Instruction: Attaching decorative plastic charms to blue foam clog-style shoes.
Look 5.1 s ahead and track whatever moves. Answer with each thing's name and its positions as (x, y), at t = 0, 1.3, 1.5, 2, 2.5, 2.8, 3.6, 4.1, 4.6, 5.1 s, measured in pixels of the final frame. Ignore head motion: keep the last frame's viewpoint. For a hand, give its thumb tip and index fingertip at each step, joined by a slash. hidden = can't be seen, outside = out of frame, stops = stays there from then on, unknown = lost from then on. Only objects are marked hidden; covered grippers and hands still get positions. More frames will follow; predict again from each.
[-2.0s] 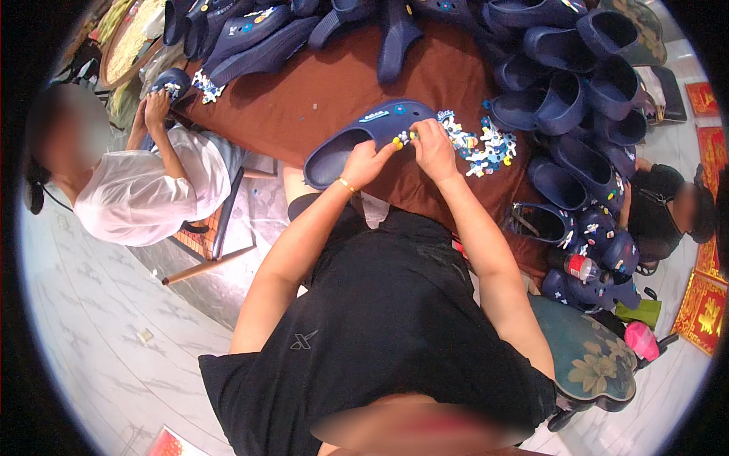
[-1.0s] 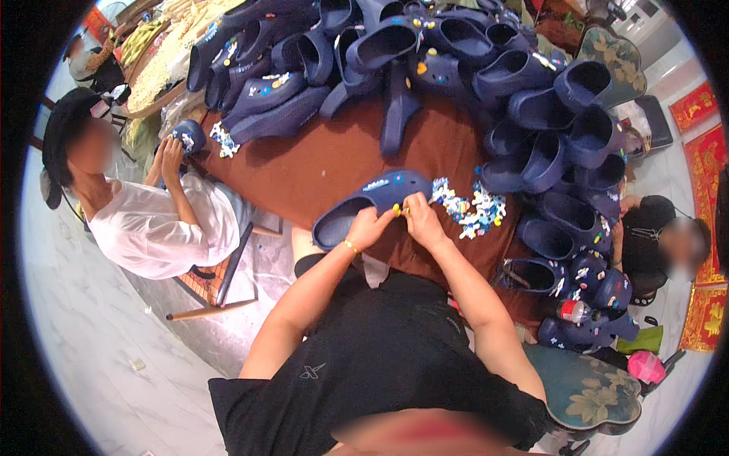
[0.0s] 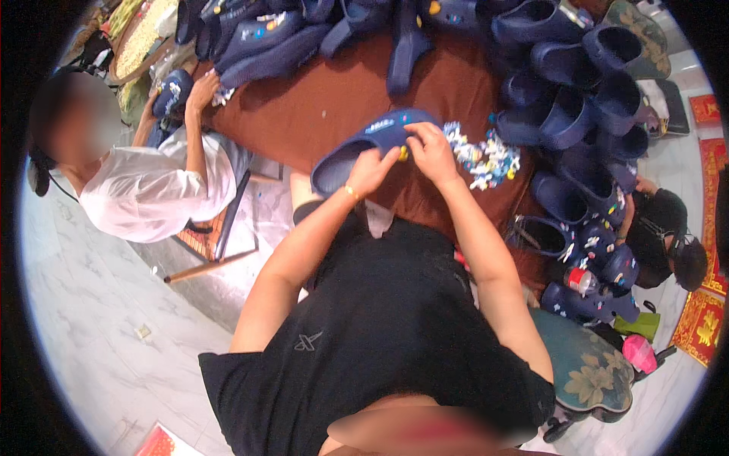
light blue lettering charm: (380, 124) (368, 124) (364, 120) (479, 119) hidden hidden hidden hidden hidden hidden
light blue lettering charm: hidden hidden hidden hidden hidden hidden (446, 119) (441, 118) (439, 124) (409, 122)
left hand: (397, 151)/(381, 166) (400, 153)/(381, 167) (399, 152)/(381, 167) (401, 154)/(381, 168) (401, 156)/(380, 169) (402, 164)/(387, 173) stops
right hand: (411, 143)/(408, 129) (377, 118)/(380, 117) (371, 116)/(377, 115) (487, 128)/(487, 124) (451, 133)/(451, 128) (453, 131)/(455, 128) (461, 128)/(464, 125) (446, 122)/(449, 112) (453, 128)/(451, 114) (416, 113)/(413, 108)

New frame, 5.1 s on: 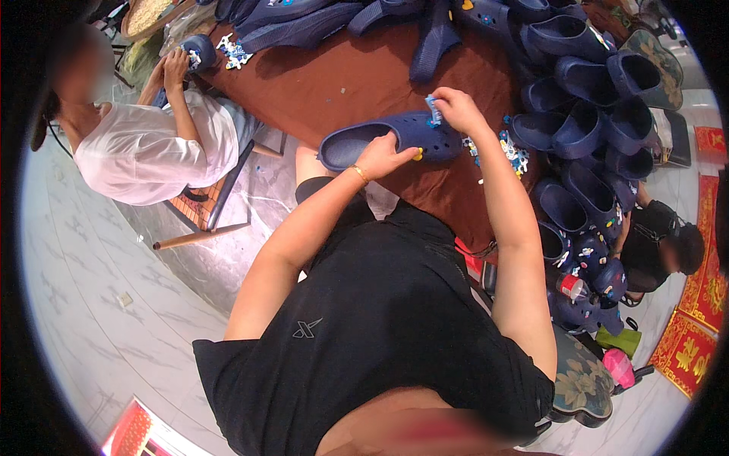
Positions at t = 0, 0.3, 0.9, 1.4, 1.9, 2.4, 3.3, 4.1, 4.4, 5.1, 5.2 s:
navy clog with yellow heart charm: (390, 139) (387, 142) (382, 142) (384, 127) (411, 117) (625, 161) (618, 238) stops
light blue lettering charm: (433, 109) (411, 120) (403, 123) (386, 111) (386, 111) (386, 111) hidden hidden hidden hidden hidden
left hand: (419, 152)/(396, 143) (417, 155)/(396, 136) (417, 154)/(397, 137) (404, 133)/(397, 120) (405, 118)/(418, 103) (427, 187)/(438, 150) (375, 168)/(376, 159) (317, 61)/(315, 48) (304, 34)/(303, 23) (291, 11)/(268, 1) (289, 9)/outside
right hand: (435, 102)/(432, 98) (409, 115)/(406, 111) (399, 121)/(394, 111) (443, 122)/(444, 114) (399, 181)/(422, 152) (582, 181)/(600, 185) (609, 234)/(591, 218) (422, 140)/(422, 138) stops

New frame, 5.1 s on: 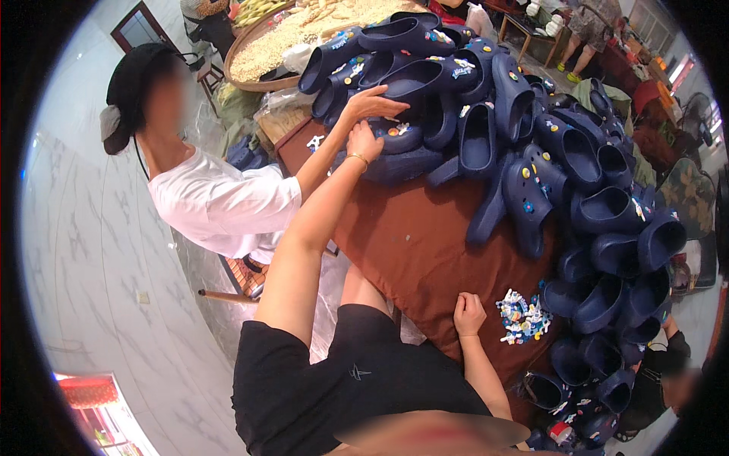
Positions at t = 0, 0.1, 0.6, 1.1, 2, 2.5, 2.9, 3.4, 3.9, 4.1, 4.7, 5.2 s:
navy clog with white cartoon charms: (387, 138) (387, 138) (370, 136) (390, 209) (423, 287) (426, 289) (427, 289) stops
white plastic charm: hidden hidden hidden (417, 181) (453, 277) (453, 275) (450, 273) (470, 273) (506, 304) hidden hidden hidden
white cartoon dog charm: hidden hidden hidden (443, 200) (443, 200) (443, 200) (443, 200) (443, 200) (443, 200) (473, 293) (474, 291) (509, 305)
left hand: (380, 139)/(362, 119) (379, 135)/(359, 114) (374, 135)/(361, 119) (408, 219)/(401, 198) (436, 309)/(432, 289) (438, 309)/(432, 293) (437, 309)/(430, 294) (433, 308)/(425, 293) (433, 306)/(427, 290) (436, 309)/(423, 296) (438, 309)/(432, 294) (438, 308)/(435, 292)
right hand: (463, 297)/(463, 296) (462, 297)/(463, 296) (462, 297)/(462, 296) (462, 294)/(463, 293) (461, 276)/(461, 265) (459, 274)/(458, 261) (453, 275)/(453, 265) (462, 271)/(468, 266) (510, 292)/(518, 286) (469, 292)/(481, 279) (468, 287)/(480, 282) (513, 297)/(523, 292)

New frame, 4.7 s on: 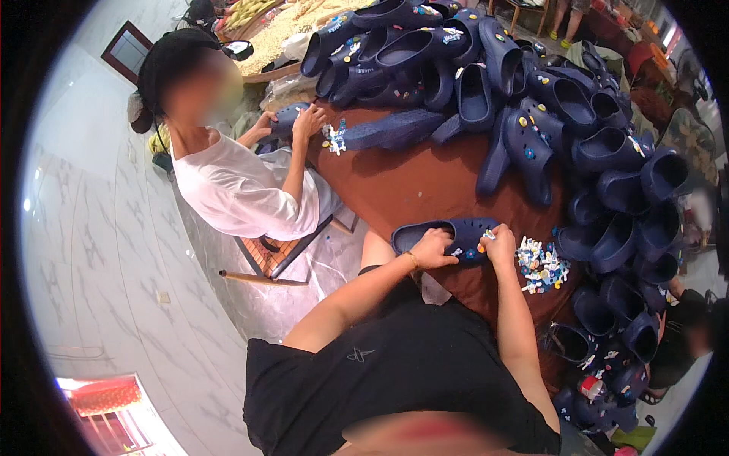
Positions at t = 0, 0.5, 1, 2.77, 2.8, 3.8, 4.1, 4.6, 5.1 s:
navy clog with white cartoon charms: (449, 241) (449, 242) (446, 226) (445, 225) (444, 226) (445, 228) (451, 239) stops
white cartoon dog charm: (489, 236) (524, 246) hidden hidden hidden hidden hidden hidden hidden
white long-eared dog charm: hidden hidden hidden hidden hidden hidden (525, 240) (474, 222) (474, 226)
right hand: (484, 239)/(494, 234) (529, 246)/(537, 240) (485, 242)/(494, 224) (463, 249)/(465, 246) (462, 251)/(464, 249) (532, 254)/(538, 248) (531, 240)/(532, 235) (477, 217)/(479, 216) (477, 227)/(486, 217)

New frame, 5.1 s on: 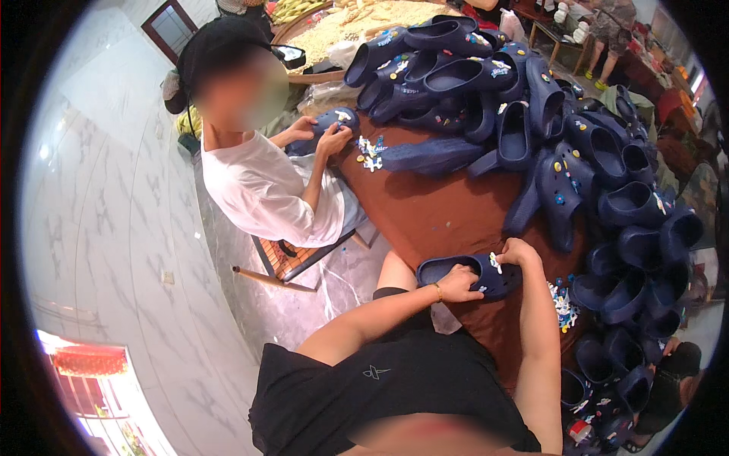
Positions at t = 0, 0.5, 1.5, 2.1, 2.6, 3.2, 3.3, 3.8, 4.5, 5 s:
white long-eared dog charm: hidden hidden (543, 276) (530, 268) (517, 273) (512, 265) (510, 265) (512, 270) (505, 250) (505, 250)
left hand: (481, 298)/(471, 287) (481, 297)/(473, 283) (481, 295)/(472, 282) (477, 295)/(472, 282) (477, 294)/(469, 282) (476, 297)/(472, 281) (476, 295)/(469, 282) (478, 292)/(472, 279) (479, 281)/(464, 275) (480, 285)/(471, 281)
right hand: (497, 263)/(507, 254) (542, 279)/(552, 274) (552, 272)/(555, 268) (532, 270)/(536, 260) (517, 280)/(519, 275) (504, 284)/(508, 270) (505, 280)/(509, 268) (510, 274)/(517, 264) (554, 332)/(555, 331) (550, 325)/(555, 328)

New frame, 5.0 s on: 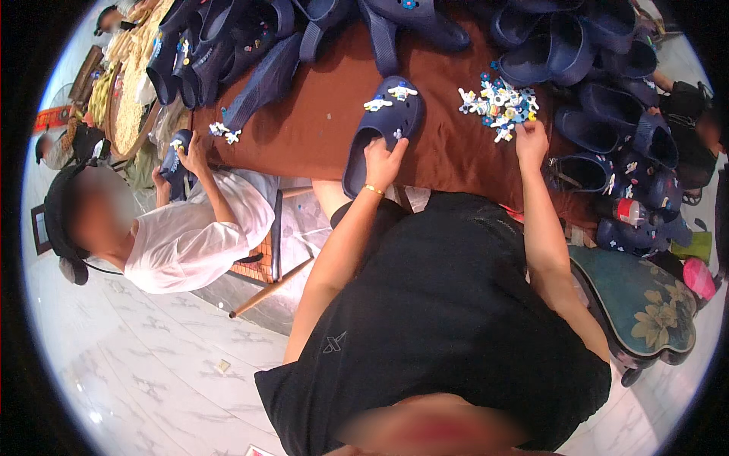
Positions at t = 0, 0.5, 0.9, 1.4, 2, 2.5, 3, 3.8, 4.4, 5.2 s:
navy clog with white cartoon charms: (382, 133) (380, 132) (384, 133) (382, 129) (417, 87) outside hidden hidden hidden hidden
navy clog with assorted charms: outside outside outside outside outside outside outside outside outside (354, 115)
small pink and blue charm: (525, 124) (413, 116) (413, 109) (402, 115) (402, 115) hidden hidden hidden hidden hidden
left hand: (406, 141)/(396, 144) (406, 143)/(394, 147) (411, 142)/(397, 149) (399, 133)/(399, 134) (423, 134)/(424, 125) (406, 161)/(386, 128) (401, 185)/(396, 168) (222, 22)/(208, 16) (209, 3)/outside (356, 140)/(352, 132)
right hand: (515, 124)/(523, 124) (413, 124)/(413, 116) (414, 125)/(422, 112) (420, 165)/(423, 151) (405, 173)/(421, 128) outside (438, 26)/(434, 27) (403, 126)/(406, 126) (406, 133)/(409, 134) (427, 98)/(423, 100)

